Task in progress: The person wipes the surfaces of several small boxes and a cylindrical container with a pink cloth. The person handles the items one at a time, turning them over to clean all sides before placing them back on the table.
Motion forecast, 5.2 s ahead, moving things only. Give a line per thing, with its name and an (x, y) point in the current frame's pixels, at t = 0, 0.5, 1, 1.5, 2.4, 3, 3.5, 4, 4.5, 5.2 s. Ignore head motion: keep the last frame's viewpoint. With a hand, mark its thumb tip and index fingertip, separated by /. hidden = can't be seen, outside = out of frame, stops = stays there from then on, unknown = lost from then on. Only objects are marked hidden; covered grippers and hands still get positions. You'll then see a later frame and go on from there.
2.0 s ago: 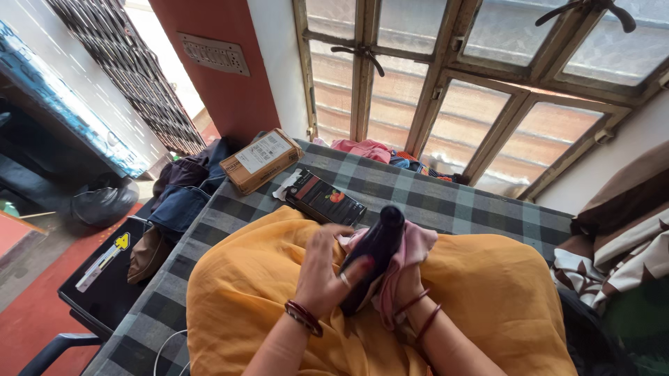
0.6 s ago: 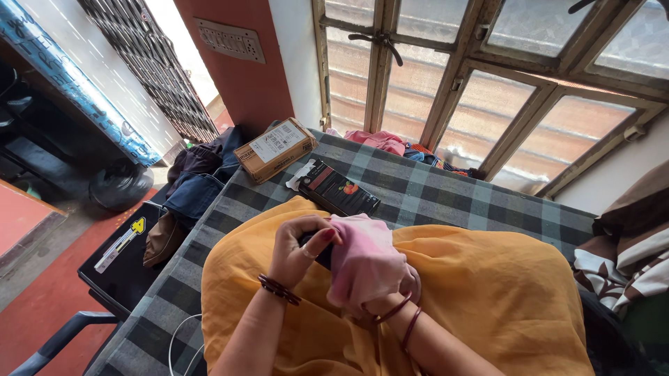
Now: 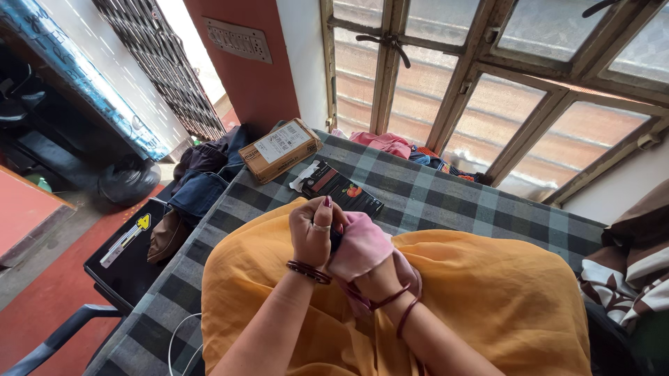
dark blue bottle: (336, 240) (327, 239) (326, 242) (335, 245) (345, 257) (364, 256) (333, 245) (341, 249) stops
pink cloth: (363, 249) (360, 248) (363, 255) (375, 247) (374, 245) (389, 251) (367, 264) (376, 251) (367, 248) (373, 247)
left hand: (327, 200)/(341, 222) (316, 198)/(332, 220) (309, 199)/(327, 221) (305, 201)/(324, 222) (352, 236)/(351, 241) (379, 242)/(376, 239) (326, 209)/(330, 235) (323, 210)/(328, 237) stops
right hand: (332, 249)/(332, 233) (332, 250)/(329, 228) (337, 245)/(334, 222) (345, 245)/(344, 226) (335, 250)/(332, 236) (383, 210)/(357, 210) (329, 249)/(330, 224) (335, 239)/(333, 226) (339, 233)/(334, 226) (341, 242)/(338, 230)

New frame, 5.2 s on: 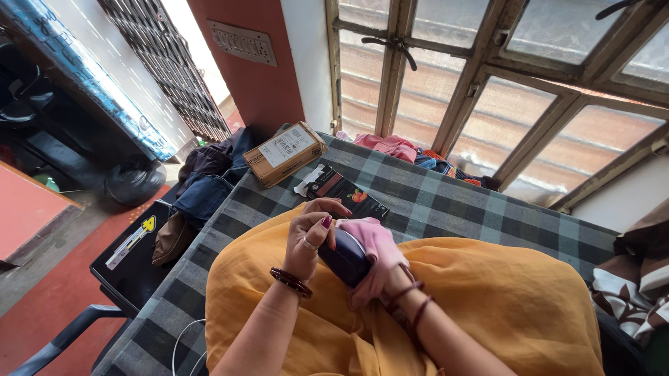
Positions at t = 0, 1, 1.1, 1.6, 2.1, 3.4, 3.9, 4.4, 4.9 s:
dark blue bottle: (344, 255) (332, 251) (328, 249) (333, 252) (341, 256) (384, 281) (383, 279) (376, 279) (330, 259)
pink cloth: (378, 256) (364, 265) (362, 259) (368, 268) (374, 253) (387, 249) (397, 261) (404, 279) (367, 276)
left hand: (328, 224)/(329, 246) (332, 221)/(333, 241) (332, 225)/(336, 236) (322, 225)/(326, 244) (325, 228)/(327, 247) (412, 296)/(392, 283) (403, 285)/(406, 259) (399, 286)/(402, 264) (323, 262)/(345, 230)
right hand: (346, 250)/(342, 238) (331, 275)/(328, 238) (325, 264)/(321, 233) (338, 285)/(334, 239) (341, 291)/(329, 236) (358, 278)/(346, 247) (363, 283)/(351, 247) (360, 286)/(349, 246) (339, 289)/(331, 247)

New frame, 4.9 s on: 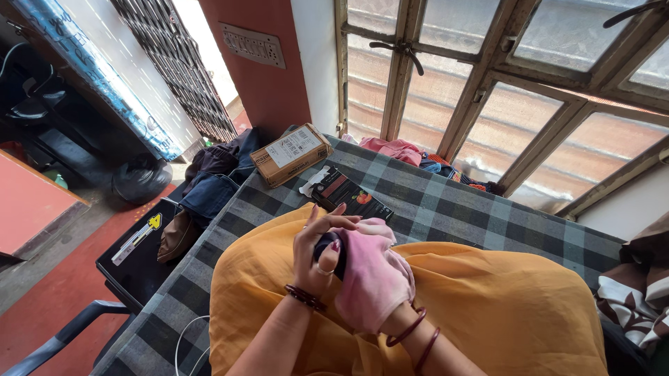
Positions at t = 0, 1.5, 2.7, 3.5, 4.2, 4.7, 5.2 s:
dark blue bottle: (337, 255) (331, 258) (323, 256) (309, 251) (313, 252) (314, 253) (324, 255)
left hand: (331, 256)/(353, 227) (305, 244)/(317, 225) (278, 237)/(300, 224) (277, 235)/(298, 224) stops
right hand: (345, 285)/(338, 244) (348, 282)/(339, 233) (344, 283)/(343, 246) (326, 290)/(322, 252) (325, 280)/(324, 244) (327, 276)/(328, 236) (350, 262)/(352, 228)

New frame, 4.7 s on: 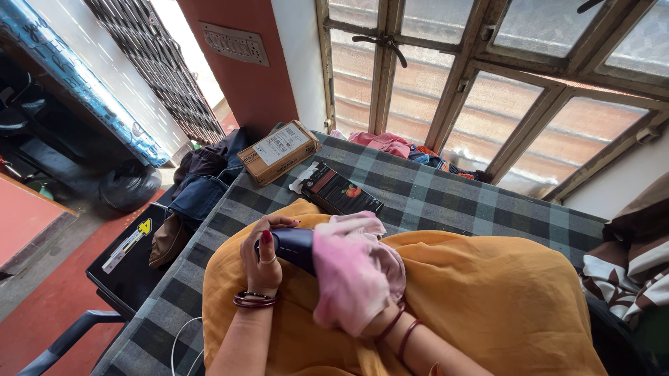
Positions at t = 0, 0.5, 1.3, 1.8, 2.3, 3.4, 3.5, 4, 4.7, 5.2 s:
dark blue bottle: (303, 249) (314, 251) (304, 249) (311, 251) (314, 253) (306, 250) (310, 254) (307, 251) (358, 194) (346, 194)
pink cloth: (354, 269) (364, 262) (354, 270) (361, 265) (366, 262) (354, 268) (362, 265) (355, 268) (372, 242) (366, 227)
left hand: (265, 230)/(287, 220) (265, 229)/(287, 220) (264, 228)/(286, 220) (264, 227)/(286, 220) (264, 228)/(286, 221) (263, 228)/(285, 221) (264, 229)/(286, 222) (267, 229)/(286, 221) (391, 165)/(357, 185) (358, 160)/(364, 171)
right hand: (317, 271)/(317, 231) (341, 257)/(341, 223) (320, 289)/(319, 242) (334, 288)/(334, 244) (341, 276)/(343, 236) (316, 260)/(310, 225) (331, 273)/(334, 240) (320, 293)/(317, 238) (336, 247)/(351, 205) (342, 254)/(344, 227)

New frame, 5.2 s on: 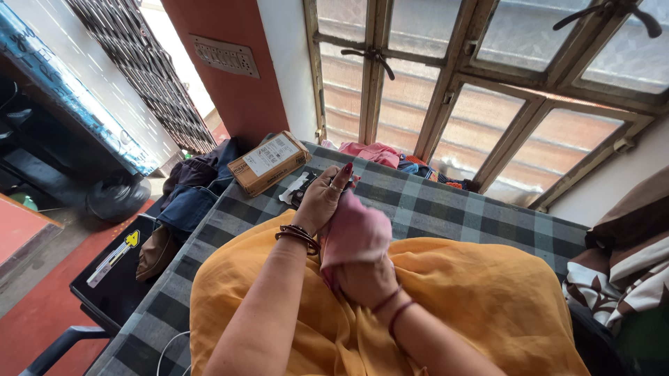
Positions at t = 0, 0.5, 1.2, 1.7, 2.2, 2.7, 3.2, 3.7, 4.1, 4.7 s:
dark blue bottle: (337, 204) (331, 228) (336, 228) (384, 101) outside outside outside outside outside outside
pink cloth: (356, 235) (351, 220) (365, 248) (467, 157) outside outside outside outside outside (578, 12)
left hand: (348, 170)/(354, 180) (329, 170)/(340, 183) (336, 204)/(332, 204) outside outside outside outside outside outside (525, 75)/outside
right hand: (334, 262)/(335, 235) (331, 248)/(335, 221) (333, 266)/(346, 218) (387, 166)/(409, 105) outside outside outside outside outside (528, 50)/outside

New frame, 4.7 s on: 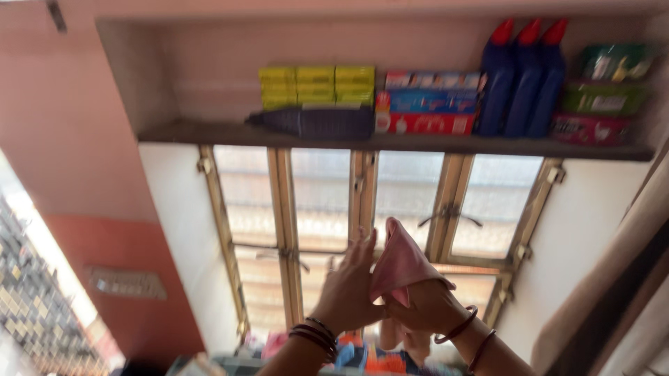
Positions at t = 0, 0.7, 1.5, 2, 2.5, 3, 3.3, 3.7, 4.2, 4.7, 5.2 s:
pink cloth: (402, 269) outside outside outside outside outside outside outside outside outside outside
left hand: (391, 304)/(369, 231) outside outside outside outside outside outside outside outside outside outside/(237, 364)
right hand: (384, 294)/(396, 230) outside outside outside outside outside outside outside outside outside outside

